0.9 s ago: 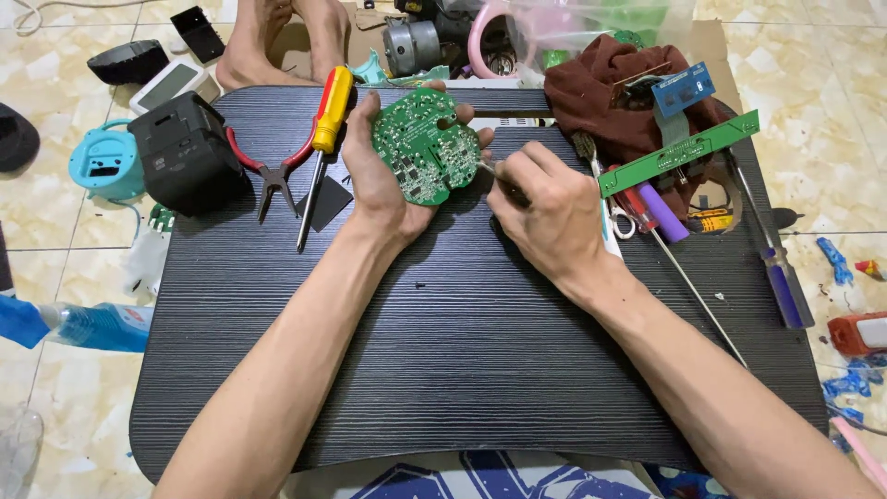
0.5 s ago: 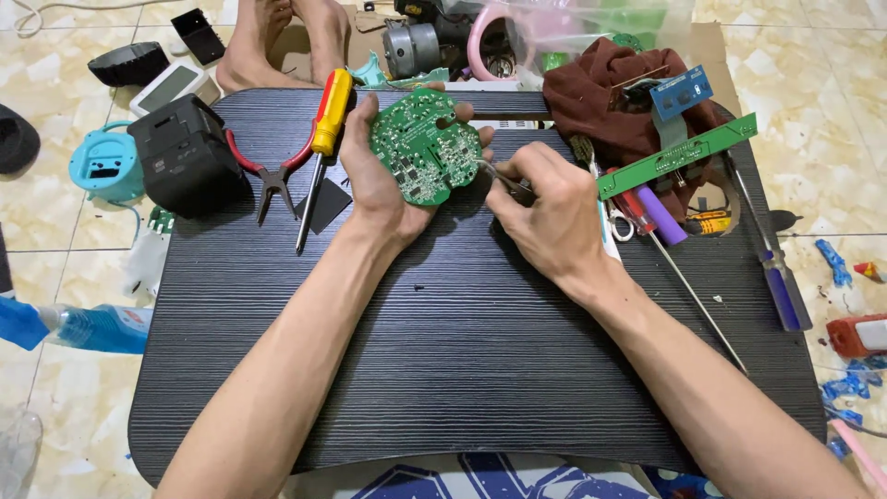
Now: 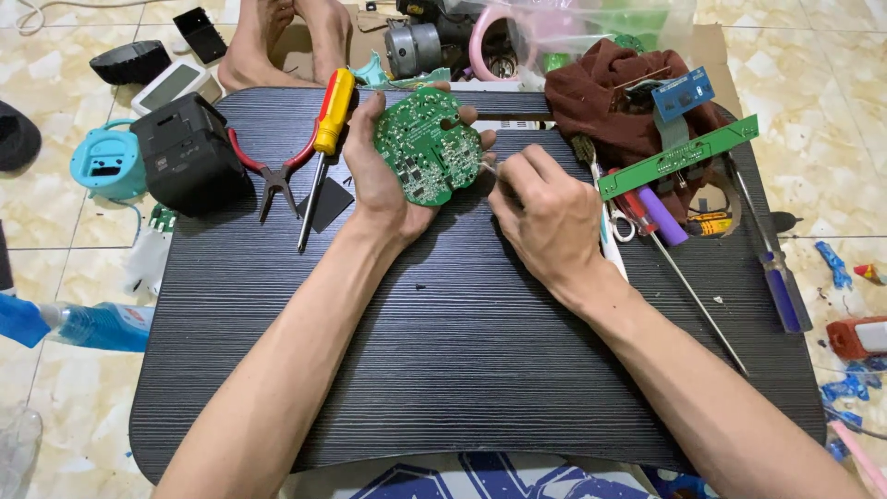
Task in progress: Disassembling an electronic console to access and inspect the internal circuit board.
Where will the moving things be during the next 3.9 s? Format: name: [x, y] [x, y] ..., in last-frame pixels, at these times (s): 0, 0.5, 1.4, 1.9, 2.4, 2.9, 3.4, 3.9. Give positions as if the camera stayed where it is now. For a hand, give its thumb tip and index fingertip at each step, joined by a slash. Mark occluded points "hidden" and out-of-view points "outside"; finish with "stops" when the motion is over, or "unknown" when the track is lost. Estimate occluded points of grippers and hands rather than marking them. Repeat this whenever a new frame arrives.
metal tweezers: [504, 186] [507, 189] [537, 184] [538, 166] [541, 173] [540, 181] [530, 177] [520, 184]
left hand: [374, 95]/[443, 83] [378, 92]/[447, 83] [375, 91]/[441, 72] [382, 90]/[440, 70] [376, 87]/[449, 74] [398, 80]/[468, 89] [383, 93]/[444, 79] [384, 97]/[449, 86]
right hand: [500, 180]/[506, 182] [497, 187]/[504, 186] [531, 161]/[505, 128] [526, 140]/[499, 136] [505, 161]/[484, 143] [496, 178]/[489, 164] [492, 176]/[489, 160] [479, 191]/[484, 175]

